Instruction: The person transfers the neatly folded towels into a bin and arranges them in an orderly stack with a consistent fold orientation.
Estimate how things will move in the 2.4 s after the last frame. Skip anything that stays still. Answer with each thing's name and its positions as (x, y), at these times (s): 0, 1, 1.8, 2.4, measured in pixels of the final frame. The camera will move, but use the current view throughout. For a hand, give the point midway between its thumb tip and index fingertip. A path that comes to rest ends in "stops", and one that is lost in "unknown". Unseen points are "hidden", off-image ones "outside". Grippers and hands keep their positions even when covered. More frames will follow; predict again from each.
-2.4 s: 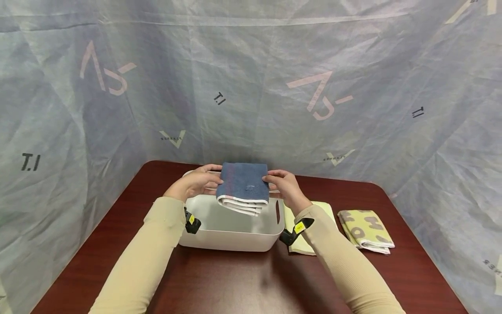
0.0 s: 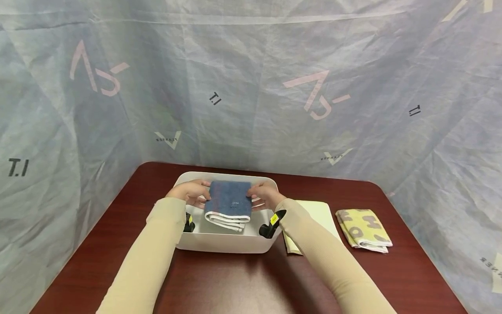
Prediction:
folded blue towel: (228, 203) (227, 208) (226, 211) (225, 213)
right hand: (248, 195) (247, 199) (243, 204) (244, 202)

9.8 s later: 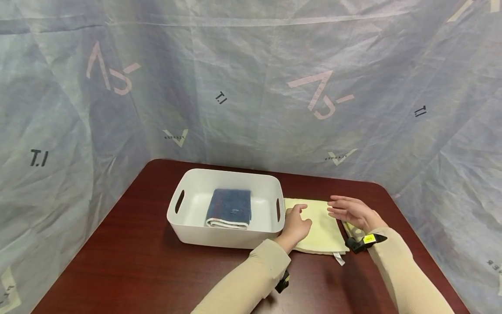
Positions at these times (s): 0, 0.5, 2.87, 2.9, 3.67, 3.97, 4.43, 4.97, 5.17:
folded plain pale yellow towel: (318, 227) (318, 227) (315, 224) (315, 224) (320, 219) (323, 217) (328, 213) (329, 210) (330, 207)
left hand: (309, 214) (305, 218) (292, 220) (292, 220) (297, 215) (300, 212) (303, 209) (303, 205) (304, 202)
right hand: (334, 200) (337, 209) (337, 221) (337, 221) (344, 218) (346, 217) (351, 214) (354, 209) (355, 207)

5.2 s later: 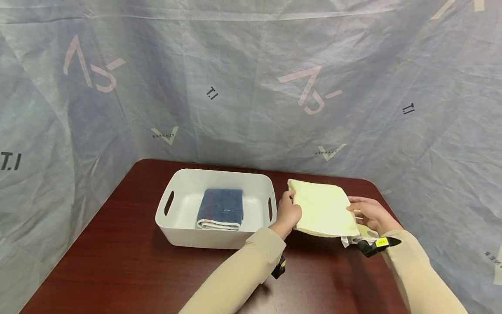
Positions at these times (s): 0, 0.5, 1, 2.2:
left hand: (296, 201) (296, 195) (295, 189) unknown

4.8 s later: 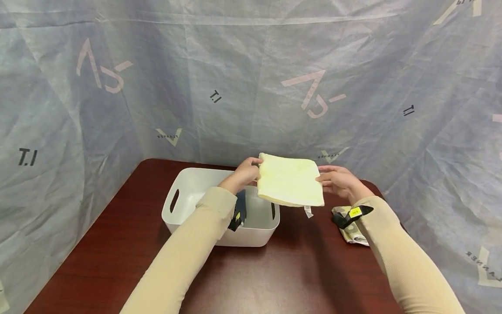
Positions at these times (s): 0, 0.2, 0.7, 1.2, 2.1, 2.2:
folded plain pale yellow towel: (289, 181) (286, 181) (278, 181) (268, 180) (253, 185) hidden
left hand: (262, 169) (259, 169) (250, 169) (241, 168) (226, 173) unknown
right hand: (318, 174) (314, 173) (305, 173) (296, 172) (280, 177) unknown

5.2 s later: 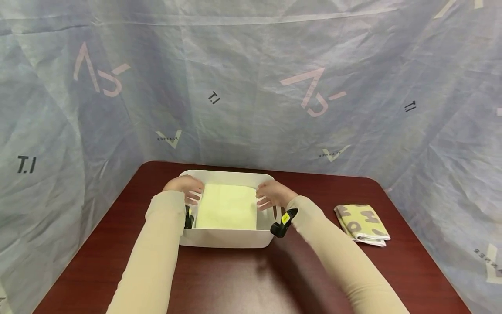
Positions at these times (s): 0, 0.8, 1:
left hand: (204, 187) (202, 173) unknown
right hand: (257, 192) (263, 181) unknown

